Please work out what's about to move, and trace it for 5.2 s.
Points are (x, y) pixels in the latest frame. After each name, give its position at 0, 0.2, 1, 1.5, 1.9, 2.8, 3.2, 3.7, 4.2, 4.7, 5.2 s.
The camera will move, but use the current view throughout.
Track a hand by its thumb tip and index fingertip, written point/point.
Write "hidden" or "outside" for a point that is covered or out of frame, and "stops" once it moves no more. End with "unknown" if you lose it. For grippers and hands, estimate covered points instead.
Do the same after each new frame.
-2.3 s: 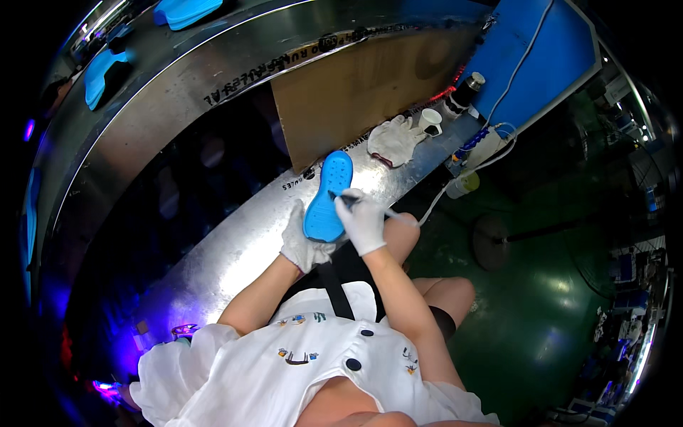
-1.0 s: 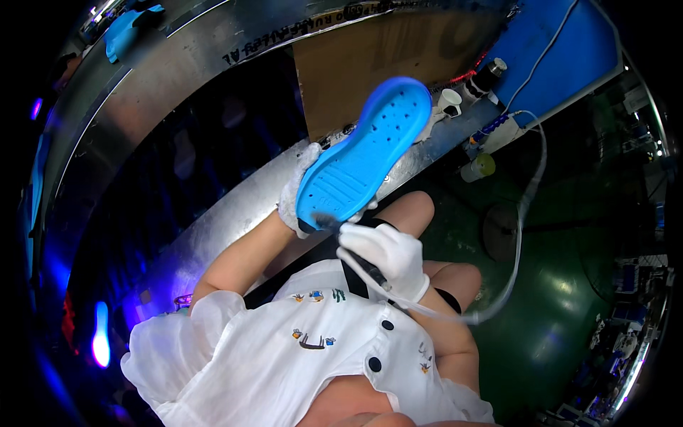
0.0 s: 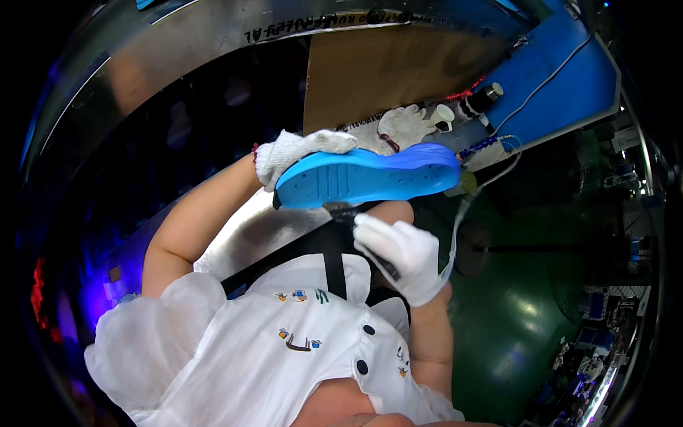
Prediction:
black glue brush with feed tube: (368, 246) (387, 236) (371, 227) (368, 227) (415, 210) (375, 177) (325, 226) (351, 208) (363, 204) (371, 199) (342, 247)
blue shoe sole: (365, 178) (366, 167) hidden outside stops
blue shoe sole: hidden hidden hidden hidden (159, 110) (350, 166) (348, 155) (337, 146) (346, 145) (344, 144) (362, 183)
left hand: (348, 145)/(352, 162) (347, 121)/(356, 157) unknown
right hand: (369, 252)/(364, 234) (386, 242)/(381, 224) (362, 235)/(371, 218) (347, 229)/(355, 212) (411, 210)/(416, 200) (364, 177)/(371, 170) (320, 216)/(323, 207) (337, 205)/(345, 198) (344, 199)/(355, 188) (356, 195)/(361, 186) (334, 245)/(329, 231)

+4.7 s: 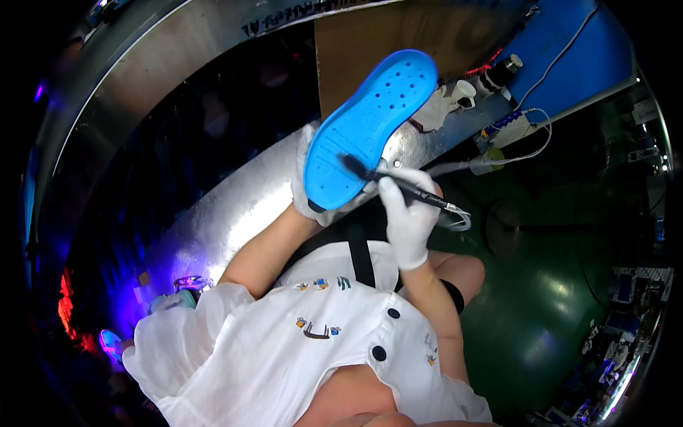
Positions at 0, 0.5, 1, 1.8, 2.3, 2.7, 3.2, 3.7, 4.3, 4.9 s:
black glue brush with feed tube: (397, 186) (370, 237) (386, 236) (423, 228) (404, 193) (393, 202) (416, 187) (415, 169) (408, 185) (402, 205)
blue shoe sole: (365, 130) (387, 169) (383, 157) (279, 83) (120, 21) stops
blue shoe sole: hidden hidden hidden hidden hidden (34, 174) (52, 185) (363, 161) (371, 157) (370, 144)
left hand: (299, 126)/(370, 131) (344, 140)/(366, 144) (351, 111)/(371, 132) (159, 104)/(249, 75) unknown
right hand: (381, 182)/(385, 173) (361, 235)/(356, 221) (385, 231)/(377, 218) (400, 235)/(407, 216) (388, 202)/(392, 183) (380, 213)/(382, 193) (409, 190)/(411, 178) (413, 166)/(413, 165) (388, 183)/(394, 179) (370, 198)/(375, 187)

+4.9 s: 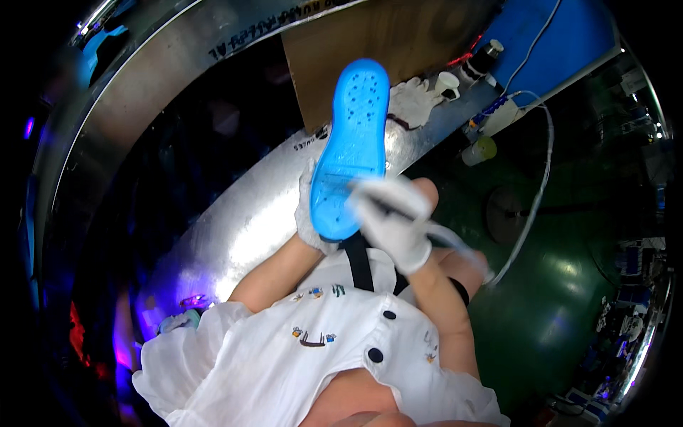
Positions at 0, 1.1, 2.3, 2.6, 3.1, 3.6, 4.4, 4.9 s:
black glue brush with feed tube: (386, 208) (362, 243) (372, 250) (375, 253) (399, 234) (397, 223) (380, 240) (462, 207)
blue shoe sole: (352, 149) (373, 166) (369, 165) (353, 159) (345, 155) (345, 146) (350, 160) (175, 183)
left hand: (304, 160)/(359, 158) (322, 134)/(358, 144) (346, 148)/(360, 141) (315, 125)/(337, 119) (302, 111)/(313, 131) (297, 99)/(335, 136) (298, 146)/(353, 141) (111, 207)/(208, 147)
right hand: (353, 205)/(356, 193) (345, 246)/(342, 234) (372, 250)/(360, 237) (372, 250)/(360, 234) (402, 239)/(386, 223) (382, 224)/(380, 208) (363, 246)/(361, 227) (461, 209)/(461, 189)

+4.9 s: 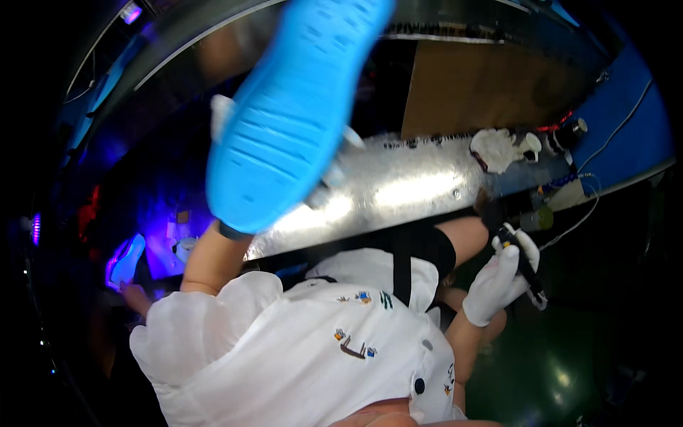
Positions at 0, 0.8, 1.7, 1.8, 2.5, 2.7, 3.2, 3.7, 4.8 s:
black glue brush with feed tube: (512, 248) (453, 217) (496, 228) (498, 227) (424, 189) (445, 209) (423, 212) (437, 207) (424, 211)
blue shoe sole: (293, 107) hidden outside stops
blue shoe sole: hidden (110, 82) (229, 82) (269, 86) (418, 175) (423, 176) (444, 167) (445, 150) (423, 139)
left hand: (223, 94)/(333, 96) (96, 105)/(90, 106) (286, 189)/(279, 191) (314, 206)/(310, 205) (378, 170)/(410, 187) (382, 172)/(419, 191) (394, 171)/(433, 189) (391, 154)/(437, 170) (358, 137)/(422, 148)
right hand: (511, 247)/(516, 232) (449, 220)/(456, 207) (496, 226)/(499, 215) (497, 226)/(501, 216) (414, 186)/(421, 184) (425, 201)/(429, 197) (423, 200)/(428, 192) (426, 205)/(427, 197) (407, 207)/(418, 196)

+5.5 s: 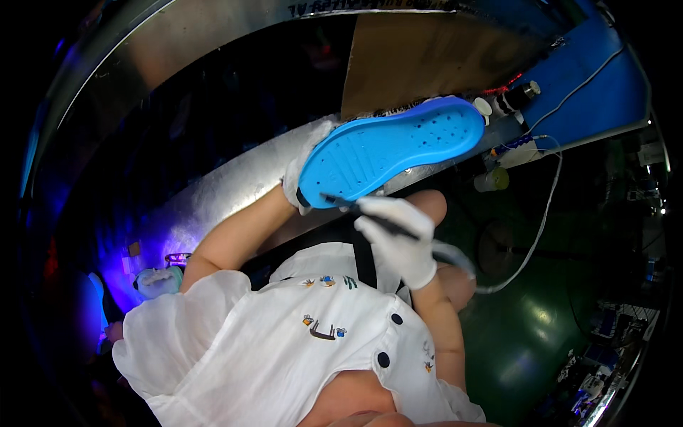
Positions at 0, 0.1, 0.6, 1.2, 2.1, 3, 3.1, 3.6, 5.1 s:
black glue brush with feed tube: (379, 221) (378, 213) (383, 214) (381, 244) (453, 202) (422, 195) (419, 189) (374, 185) (355, 186)
blue shoe sole: (386, 147) (392, 153) (396, 166) (379, 151) (369, 122) hidden hidden hidden hidden
left hand: (320, 116)/(364, 131) (330, 115)/(363, 133) (362, 120)/(374, 136) (352, 94)/(349, 117) (303, 67)/(331, 103) (35, 172)/(61, 112) (37, 178)/(57, 135) unknown
right hand: (365, 216)/(371, 200) (363, 221)/(365, 207) (365, 226)/(364, 211) (376, 239)/(371, 224) (428, 211)/(433, 195) (406, 197)/(414, 177) (407, 194)/(413, 176) (364, 187)/(364, 173) (351, 184)/(347, 177)

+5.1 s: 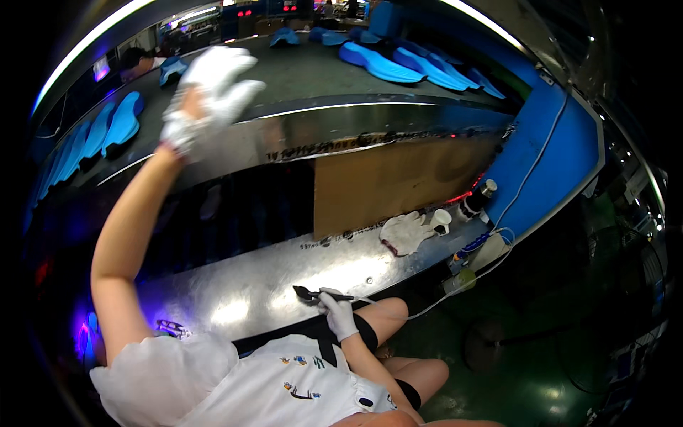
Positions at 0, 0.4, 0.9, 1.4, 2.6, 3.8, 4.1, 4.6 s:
black glue brush with feed tube: (326, 297) (323, 296) (329, 294) (335, 291) (337, 293) (419, 307) (374, 279) (377, 289)
blue shoe sole: (379, 64) (366, 56) (228, 79) (179, 90) (199, 94) hidden hidden hidden
blue shoe sole: (75, 151) (75, 151) (75, 151) (75, 151) (75, 148) (328, 272) (335, 271) (345, 274)
left hand: (253, 84)/(250, 60) (407, 81)/(396, 72) (222, 105)/(234, 80) (180, 110)/(184, 90) (72, 159)/(69, 142) (317, 323)/(313, 317) (299, 283)/(311, 282) (315, 269)/(353, 286)
right hand: (321, 295)/(319, 289) (317, 296)/(315, 290) (325, 292)/(324, 286) (331, 290)/(329, 284) (336, 291)/(334, 286) (421, 311)/(421, 302) (370, 276)/(370, 275) (351, 295)/(355, 291)

